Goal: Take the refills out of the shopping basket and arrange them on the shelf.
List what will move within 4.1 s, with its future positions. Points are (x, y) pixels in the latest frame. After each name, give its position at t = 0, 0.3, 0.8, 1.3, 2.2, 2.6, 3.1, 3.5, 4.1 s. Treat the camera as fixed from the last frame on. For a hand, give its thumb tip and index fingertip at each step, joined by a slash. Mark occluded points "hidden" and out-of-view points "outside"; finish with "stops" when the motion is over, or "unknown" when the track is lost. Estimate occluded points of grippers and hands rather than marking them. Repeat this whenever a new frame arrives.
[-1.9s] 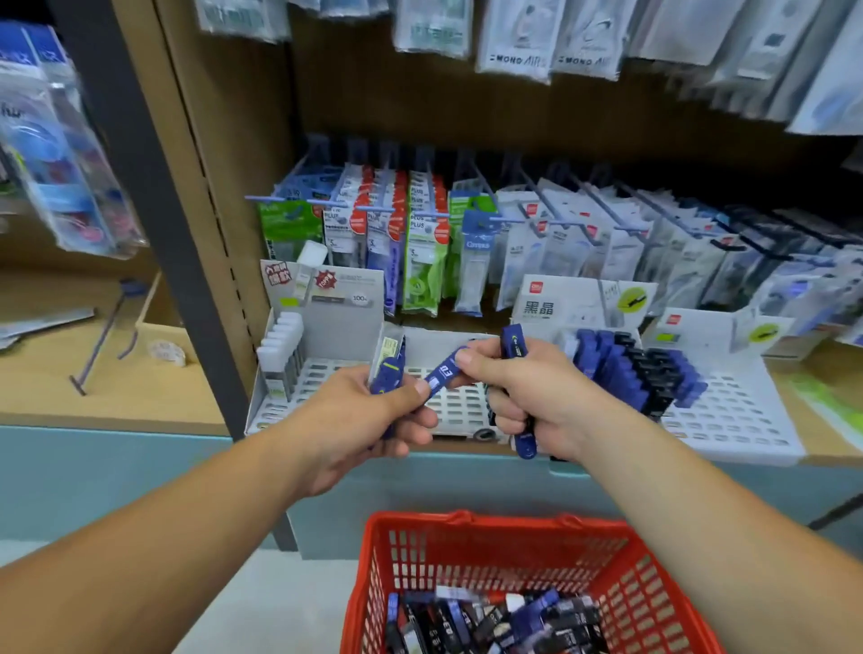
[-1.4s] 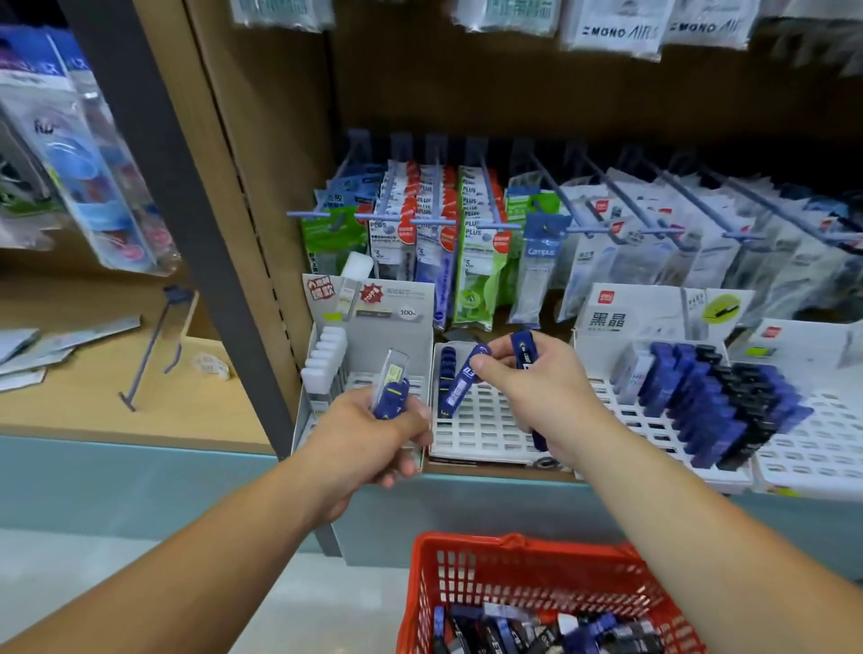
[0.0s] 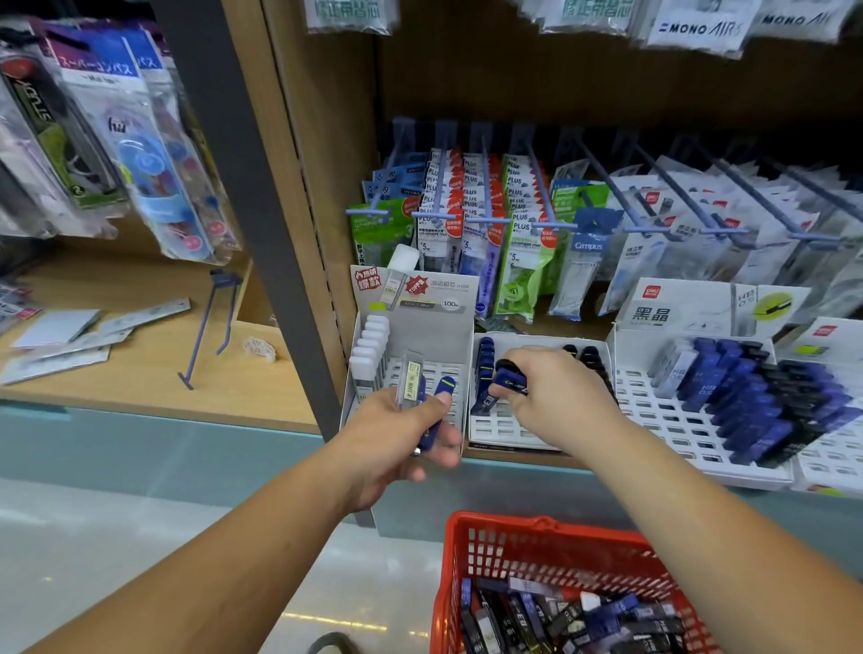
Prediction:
blue lead refill case: (437, 411) (446, 408) (459, 392) (496, 386) (487, 410) hidden hidden hidden hidden
blue lead refill case: hidden hidden hidden (444, 384) (476, 391) (496, 402) (485, 387) (501, 406) (490, 414)
clear refill case with white cap: (410, 383) (420, 384) (434, 382) (430, 371) (451, 380) (431, 378) (450, 375) (441, 389) (424, 419)
blue lead refill case: (511, 378) (513, 371) (527, 362) (564, 368) (549, 375) (555, 367) (568, 382) (549, 373) (526, 383)
left hand: (449, 394)/(443, 403) (451, 396)/(450, 401) (455, 412)/(468, 403) (454, 392)/(453, 391) (465, 402)/(473, 395) (447, 399)/(444, 409) (465, 390)/(472, 419) (444, 408)/(447, 414) (418, 420)/(431, 391)
right hand: (495, 385)/(509, 384) (497, 380)/(502, 377) (489, 367)/(482, 358) (514, 364)/(515, 348) (495, 361)/(494, 362) (512, 378)/(513, 378) (514, 370)/(504, 352) (509, 378)/(521, 380) (493, 391)/(507, 385)

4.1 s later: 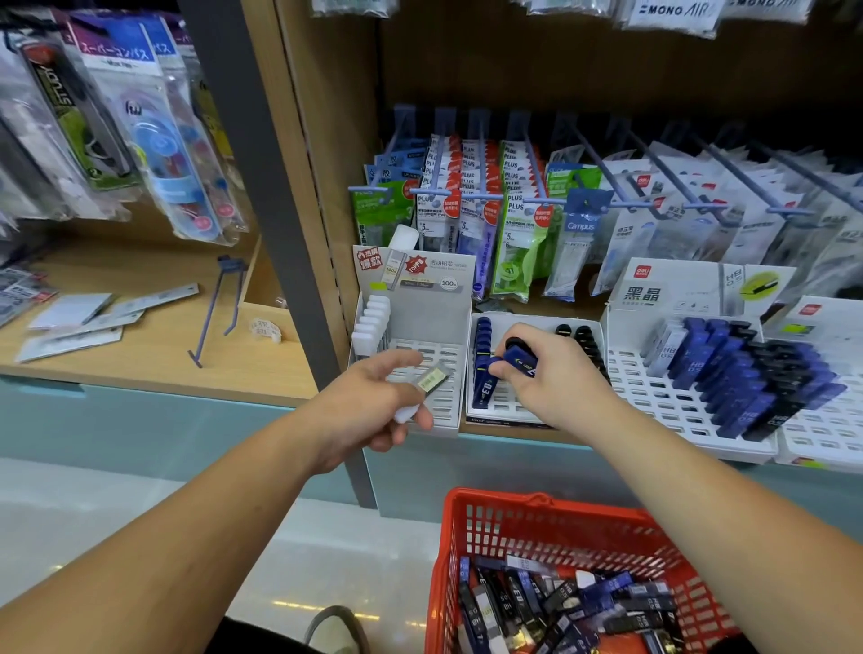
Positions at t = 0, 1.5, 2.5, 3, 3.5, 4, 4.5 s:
clear refill case with white cap: (422, 391) (375, 352) hidden hidden hidden hidden hidden
blue lead refill case: hidden hidden (459, 376) (534, 338) (523, 318) (505, 329) (498, 337)
blue lead refill case: (520, 357) (422, 331) (478, 331) (612, 315) (586, 332) (585, 346) (597, 327)
left hand: (416, 392)/(429, 365) (359, 413)/(354, 392) (436, 389)/(431, 387) (517, 358)/(505, 350) (503, 302)/(513, 288) (505, 317)/(505, 314) (496, 320)/(499, 328)
right hand: (488, 365)/(502, 360) (380, 338)/(387, 326) (456, 272)/(450, 323) (589, 282)/(564, 299) (549, 321)/(539, 327) (560, 314)/(565, 327) (581, 308)/(565, 311)

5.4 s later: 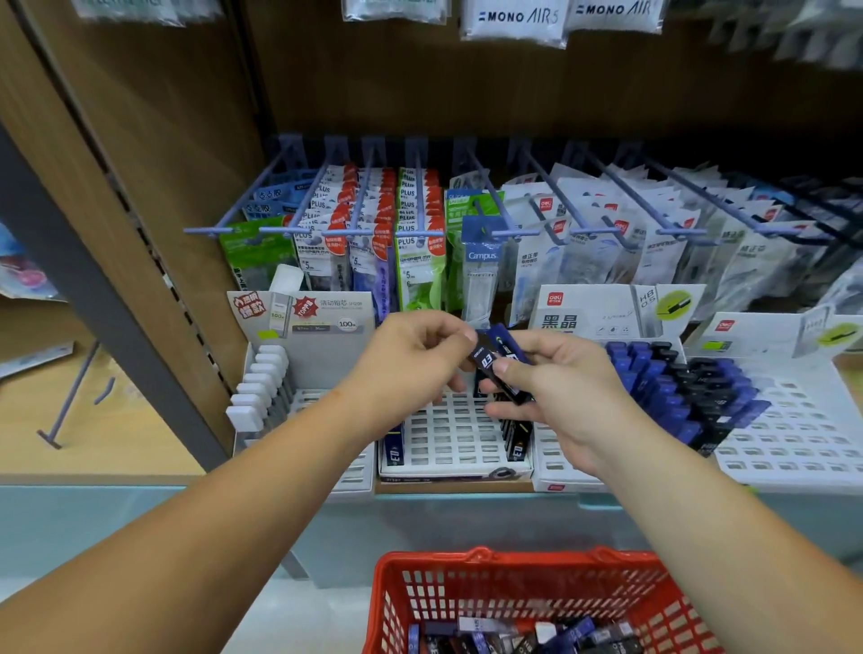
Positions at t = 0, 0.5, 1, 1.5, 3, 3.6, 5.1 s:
black lead refill case: (495, 373) (478, 392) (476, 386) (483, 382) hidden hidden hidden
blue lead refill case: (511, 353) (549, 361) (545, 371) (543, 367) (428, 373) (414, 384) hidden
left hand: (461, 339)/(473, 345) (472, 351)/(481, 349) (482, 357)/(475, 360) (484, 359)/(495, 348) (380, 413)/(374, 408) (378, 409)/(377, 412) outside/(494, 622)
right hand: (496, 368)/(485, 347) (532, 359)/(531, 328) (540, 354)/(532, 345) (548, 372)/(529, 350) (444, 368)/(441, 357) (419, 376)/(408, 360) outside/(568, 623)

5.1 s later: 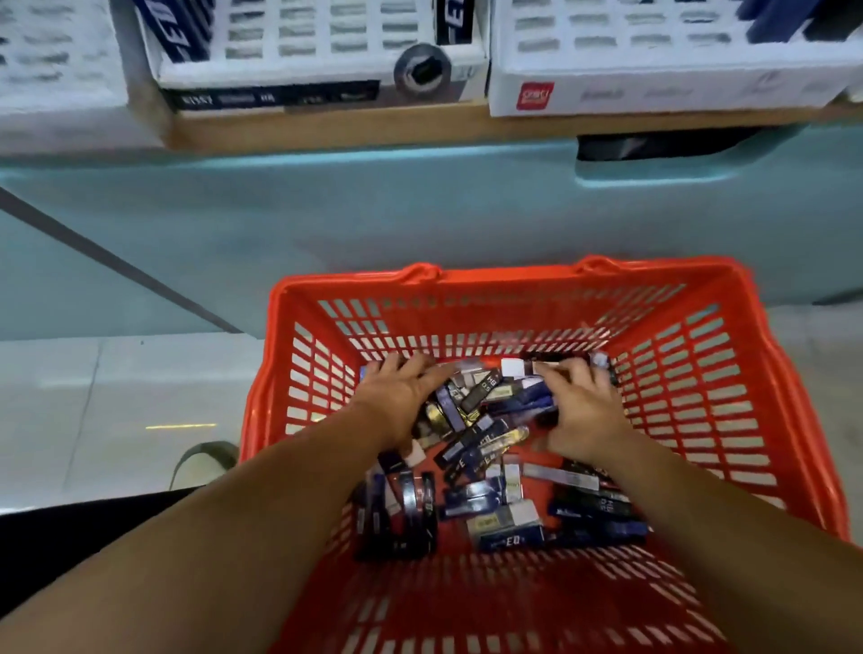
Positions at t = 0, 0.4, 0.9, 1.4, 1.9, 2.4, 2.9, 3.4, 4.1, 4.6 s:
bunch of gray and dark refill cases: (429, 405) (439, 410) (444, 405) (448, 397) (430, 398) (424, 398) (331, 345) hidden outside outside
bunch of blue and purple refill cases: (534, 394) (535, 393) (535, 398) (531, 409) (532, 410) (571, 376) (729, 240) hidden hidden hidden
clear refill case with white cap: hidden hidden hidden hidden hidden hidden (501, 300) hidden hidden outside
black lead refill case: hidden hidden hidden hidden hidden hidden (847, 523) hidden outside hidden
left hand: (409, 447)/(454, 360) (448, 450)/(426, 376) (458, 455)/(425, 394) (456, 436)/(433, 397) (446, 423)/(431, 419) (467, 424)/(456, 416) (469, 366)/(405, 373) unknown
right hand: (529, 436)/(539, 357) (518, 424)/(544, 361) (512, 429)/(541, 355) (514, 428)/(537, 378) (520, 436)/(534, 403) (551, 404)/(549, 393) (577, 295)/(665, 355) unknown

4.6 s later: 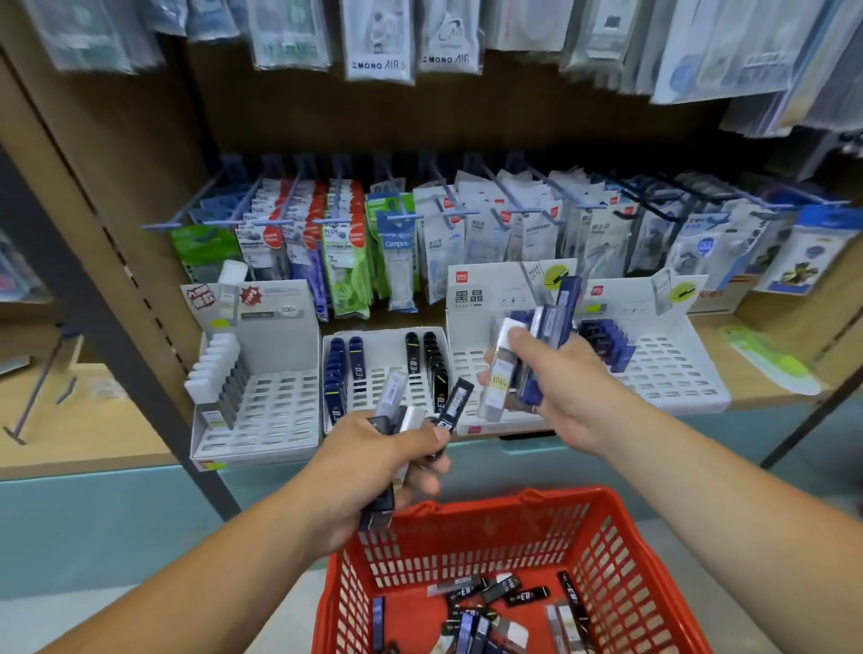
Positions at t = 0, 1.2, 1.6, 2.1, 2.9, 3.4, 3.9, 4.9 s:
bunch of gray and dark refill cases: (386, 445) (374, 302) (398, 321) (407, 322) (384, 356) (242, 401) (118, 459) (97, 462)
bunch of blue and purple refill cases: (550, 337) (493, 344) (500, 352) (505, 353) (483, 342) (355, 349) (239, 347) (211, 383)
clear refill case with white cap: (502, 369) (457, 384) (462, 392) (465, 392) (433, 369) (307, 398) (211, 386) (188, 412)
black lead refill case: (452, 411) (420, 347) (410, 353) (414, 358) hidden hidden hidden hidden
clear refill case with white cap: (409, 432) (383, 316) (399, 336) (409, 335) (399, 371) (263, 408) (139, 452) (122, 446)
left hand: (449, 432)/(443, 444) (399, 317)/(393, 314) (402, 336)/(397, 337) (411, 337)/(400, 339) (431, 375)/(419, 375) (298, 414)/(289, 411) (177, 459)/(168, 466) (156, 435)/(159, 448)
right hand: (510, 331)/(498, 330) (445, 330)/(451, 336) (456, 345)/(455, 344) (466, 352)/(461, 348) (441, 333)/(439, 334) (322, 369)/(329, 364) (215, 367)/(219, 348) (201, 409)/(189, 393)

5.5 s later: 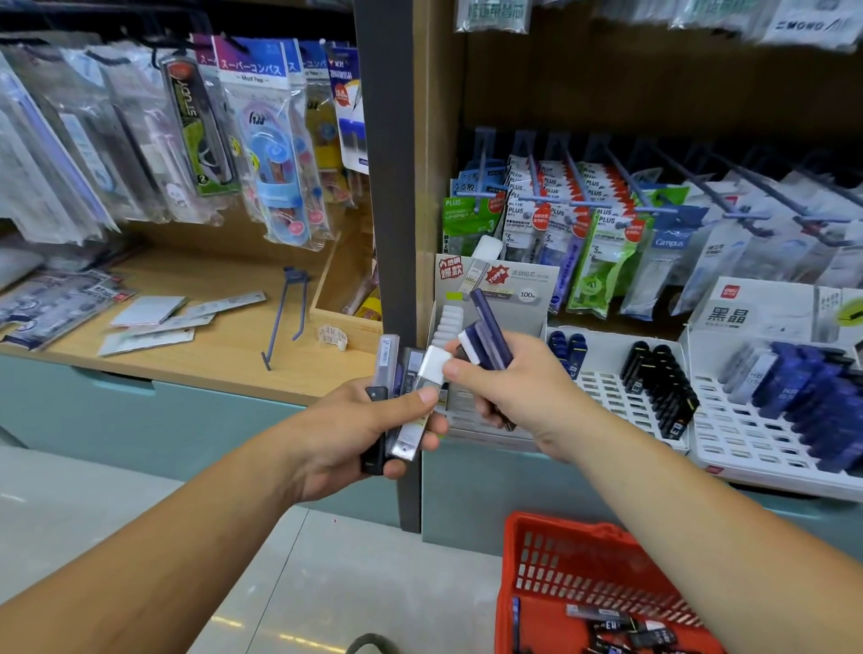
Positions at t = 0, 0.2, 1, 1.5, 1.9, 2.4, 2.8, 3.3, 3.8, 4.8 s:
bunch of gray and dark refill cases: (386, 402) (388, 398) (383, 409) (381, 410) (384, 407) (477, 391) (481, 380) (495, 383) (514, 359) (470, 338)
bunch of blue and purple refill cases: (488, 344) (498, 344) (479, 346) (465, 355) (470, 359) (582, 354) (609, 383) (618, 371) (618, 392) (606, 393)
clear refill case with white cap: (421, 402) (430, 397) (445, 387) (437, 388) (435, 392) hidden hidden hidden hidden hidden
clear refill case with white cap: hidden hidden hidden hidden hidden (565, 362) (593, 384) (606, 374) (602, 396) (542, 364)
left hand: (440, 393)/(445, 394) (438, 380)/(445, 393) (428, 395)/(413, 416) (417, 409)/(416, 416) (420, 405)/(418, 404) (527, 377)/(527, 390) (528, 385)/(515, 385) (553, 374)/(527, 400) (573, 361)/(554, 383) (512, 317)/(504, 344)
right hand: (448, 360)/(450, 351) (456, 357)/(462, 358) (458, 363)/(461, 349) (448, 376)/(449, 357) (448, 376)/(452, 366) (534, 368)/(540, 364) (570, 390)/(550, 398) (591, 384)/(556, 378) (576, 418)/(582, 426) (586, 404)/(546, 422)

